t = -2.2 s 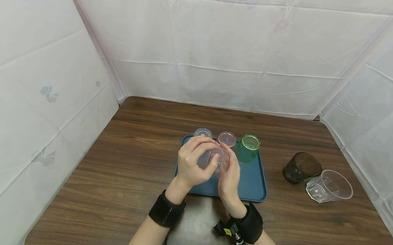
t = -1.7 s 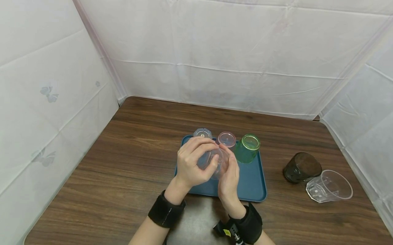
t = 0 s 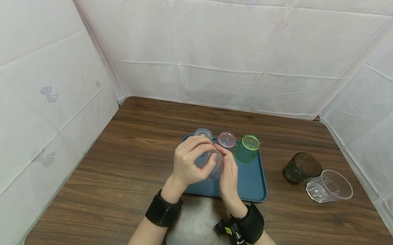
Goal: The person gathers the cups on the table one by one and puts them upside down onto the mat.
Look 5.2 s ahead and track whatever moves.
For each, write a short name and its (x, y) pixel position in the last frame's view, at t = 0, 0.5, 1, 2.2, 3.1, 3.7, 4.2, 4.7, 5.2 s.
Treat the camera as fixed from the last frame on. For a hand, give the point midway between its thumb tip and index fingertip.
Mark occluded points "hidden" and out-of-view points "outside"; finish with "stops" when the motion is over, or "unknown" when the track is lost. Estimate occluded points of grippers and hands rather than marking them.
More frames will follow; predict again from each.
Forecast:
clear faceted plastic cup: (211, 162) (208, 161) (208, 162) (205, 162) (201, 165) (199, 168) (198, 170) stops
left hand: (209, 151) (207, 150) (208, 150) (208, 151) (208, 154) (208, 156) (207, 158) (208, 163) (205, 164)
right hand: (216, 150) (215, 151) (213, 154) (211, 157) (224, 151) (239, 146) (263, 141) (280, 140) (295, 144)

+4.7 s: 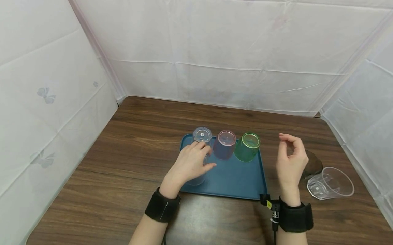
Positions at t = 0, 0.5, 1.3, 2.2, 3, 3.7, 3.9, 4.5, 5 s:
left hand: (207, 162) (205, 163) (204, 167) (203, 166) stops
right hand: (280, 138) (295, 142) (300, 148) (297, 151) (296, 151) (295, 153) (295, 153) (295, 153) (297, 150)

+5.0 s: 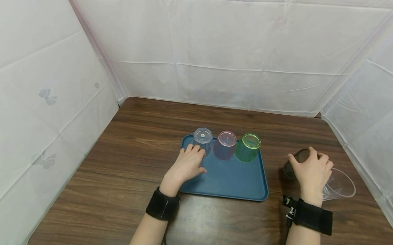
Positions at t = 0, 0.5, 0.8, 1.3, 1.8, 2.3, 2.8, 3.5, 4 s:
dark smoky cup: (300, 164) (300, 160) (298, 158) (296, 156) (293, 154) (289, 153) (284, 151) (279, 149) (274, 149)
left hand: (201, 166) (200, 167) (200, 167) (201, 166) (203, 162) (204, 156) (206, 147) (205, 139) (206, 137)

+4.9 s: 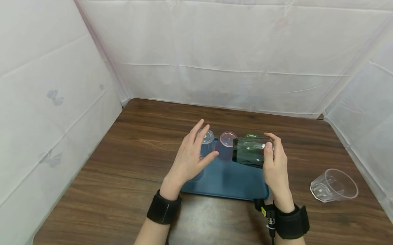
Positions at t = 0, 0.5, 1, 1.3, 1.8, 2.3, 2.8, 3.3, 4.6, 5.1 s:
dark smoky cup: (252, 152) (247, 152) (240, 153) (237, 153) (234, 153) (231, 154) (229, 155) (229, 156) (226, 161) (227, 161)
left hand: (209, 139) (213, 140) (219, 147) (221, 150) (219, 148) (219, 148) (219, 149) (221, 152) (224, 154) (229, 156)
right hand: (262, 138) (257, 139) (251, 140) (249, 141) (247, 141) (242, 141) (239, 142) (237, 143) (232, 149) (233, 152)

